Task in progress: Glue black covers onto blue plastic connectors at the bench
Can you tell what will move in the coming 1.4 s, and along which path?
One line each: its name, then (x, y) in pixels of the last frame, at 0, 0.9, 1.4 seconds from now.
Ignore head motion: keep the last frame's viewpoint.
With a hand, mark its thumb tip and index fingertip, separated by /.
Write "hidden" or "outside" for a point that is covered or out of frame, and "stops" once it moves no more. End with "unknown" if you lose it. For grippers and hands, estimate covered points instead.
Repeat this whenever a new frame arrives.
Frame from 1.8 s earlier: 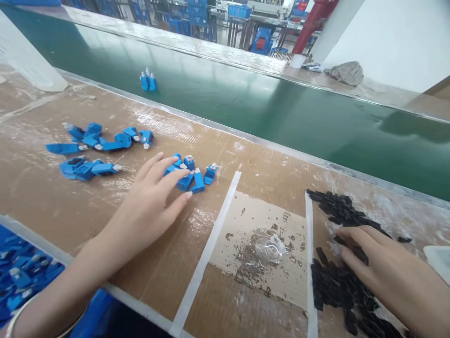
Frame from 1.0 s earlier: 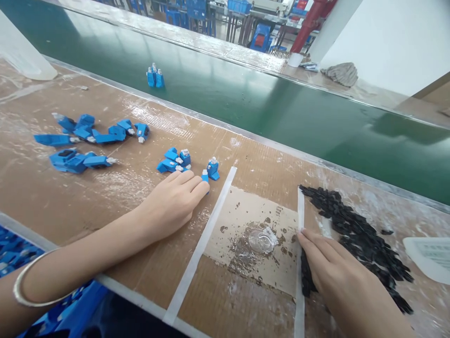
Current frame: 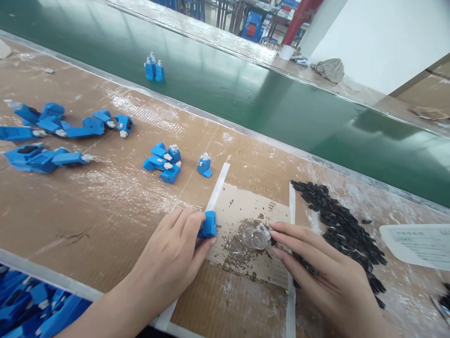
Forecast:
blue plastic connector: (208, 223) (208, 225) (224, 245)
small black cover: (274, 239) (267, 243) (269, 249)
left hand: (205, 232)/(207, 229) (206, 233)/(204, 235) (216, 253)/(221, 265)
right hand: (283, 249)/(272, 239) (275, 251)/(261, 235) (278, 255)/(265, 236)

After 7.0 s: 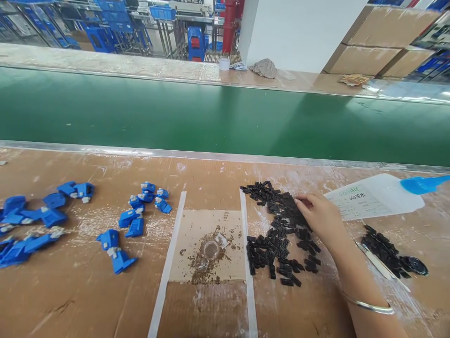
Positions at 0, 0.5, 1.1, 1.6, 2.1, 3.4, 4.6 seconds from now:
blue plastic connector: (122, 261) (122, 261) (122, 261) (130, 266) (144, 291) (170, 298) (52, 240)
small black cover: hidden hidden (228, 243) (216, 254) (211, 254) (185, 292) hidden
right hand: (293, 197)/(296, 200) (273, 200)/(275, 197) (231, 248)/(230, 234) (220, 262)/(213, 243) (216, 261)/(206, 246) (194, 301)/(186, 286) (251, 248)/(253, 240)

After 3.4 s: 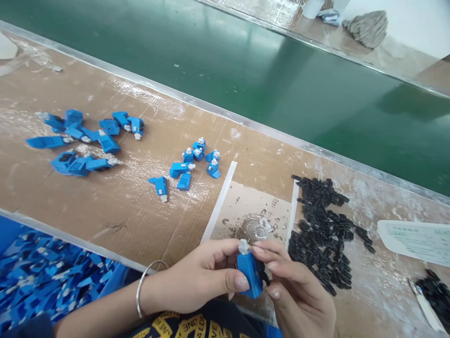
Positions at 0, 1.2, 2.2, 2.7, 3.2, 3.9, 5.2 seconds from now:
blue plastic connector: (249, 271) (111, 164) (126, 158) stops
blue plastic connector: (160, 187) (160, 187) (175, 206) (190, 215) (202, 233) (220, 240) (245, 262)
small black cover: hidden hidden (293, 232) (282, 231) (278, 229) (264, 236) (257, 261)
left hand: (257, 282)/(247, 281) (124, 169)/(112, 155) (168, 206)/(179, 201) (185, 215)/(194, 212) (204, 223)/(209, 221) (227, 238)/(235, 234) (254, 264)/(248, 245)
right hand: (271, 283)/(269, 266) (300, 241)/(295, 231) (295, 235)/(291, 234) (294, 237)/(291, 230) (294, 241)/(277, 234) (266, 244)/(259, 232) (260, 269)/(257, 267)

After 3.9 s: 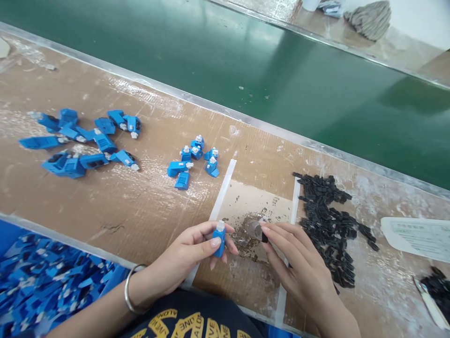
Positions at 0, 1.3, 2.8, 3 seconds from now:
blue plastic connector: (219, 241) (247, 262) (134, 152) (134, 152)
small black cover: (264, 236) (258, 262) hidden hidden
left hand: (226, 239)/(234, 234) (254, 266)/(247, 245) unknown
right hand: (267, 244)/(260, 231) (260, 270)/(257, 268) (155, 276)/(154, 277) (156, 285)/(158, 283)

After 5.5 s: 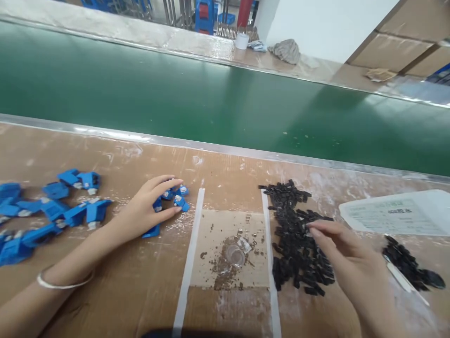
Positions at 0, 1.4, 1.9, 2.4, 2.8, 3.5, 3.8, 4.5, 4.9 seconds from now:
blue plastic connector: hidden (217, 259) (213, 256) (213, 256) (210, 246) (211, 250) (221, 275) (217, 281) (211, 280)
small black cover: hidden hidden (282, 216) (285, 238) (244, 264) (240, 267) (242, 271) (230, 276) (215, 282)
left hand: (181, 206)/(182, 184) (217, 254)/(220, 248) (213, 250)/(216, 246) (211, 252)/(215, 242) (210, 243)/(216, 229) (212, 248)/(214, 232) (222, 281)/(228, 242) (217, 281)/(227, 252) (205, 279)/(213, 248)
right hand: (312, 228)/(310, 225) (284, 212)/(280, 211) (274, 214)/(271, 212) (291, 244)/(282, 233) (254, 267)/(239, 255) (249, 272)/(238, 253) (249, 279)/(247, 255) (241, 286)/(220, 283) (234, 315)/(228, 269)

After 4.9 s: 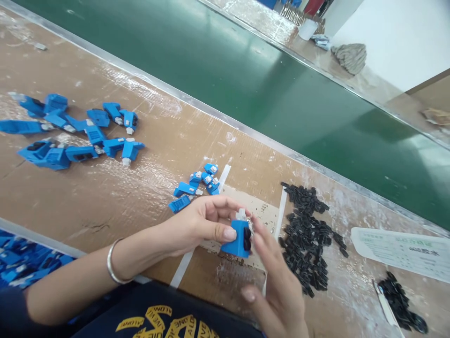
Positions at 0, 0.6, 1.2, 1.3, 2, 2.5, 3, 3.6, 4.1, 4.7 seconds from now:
blue plastic connector: (237, 238) (148, 150) (156, 156) stops
blue plastic connector: (214, 187) (214, 187) (219, 192) (220, 194) (227, 202) (226, 201) (224, 200) (225, 201) (226, 202) (226, 213)
small black cover: hidden hidden hidden hidden hidden hidden hidden (292, 219) (256, 240) (250, 238)
left hand: (244, 232)/(245, 212) (197, 165)/(199, 152) (207, 195)/(226, 201) (210, 199)/(227, 203) (215, 208)/(236, 204) (214, 208)/(235, 203) (215, 209)/(235, 203) (213, 210)/(235, 204) (216, 209)/(234, 205) (225, 217)/(235, 199)
right hand: (248, 273)/(261, 232) (290, 215)/(289, 212) (288, 219)/(284, 215) (289, 219)/(284, 216) (292, 219)/(284, 215) (286, 221)/(280, 220) (288, 217)/(284, 217) (285, 218)/(283, 217) (260, 248)/(251, 236) (257, 245)/(250, 230)

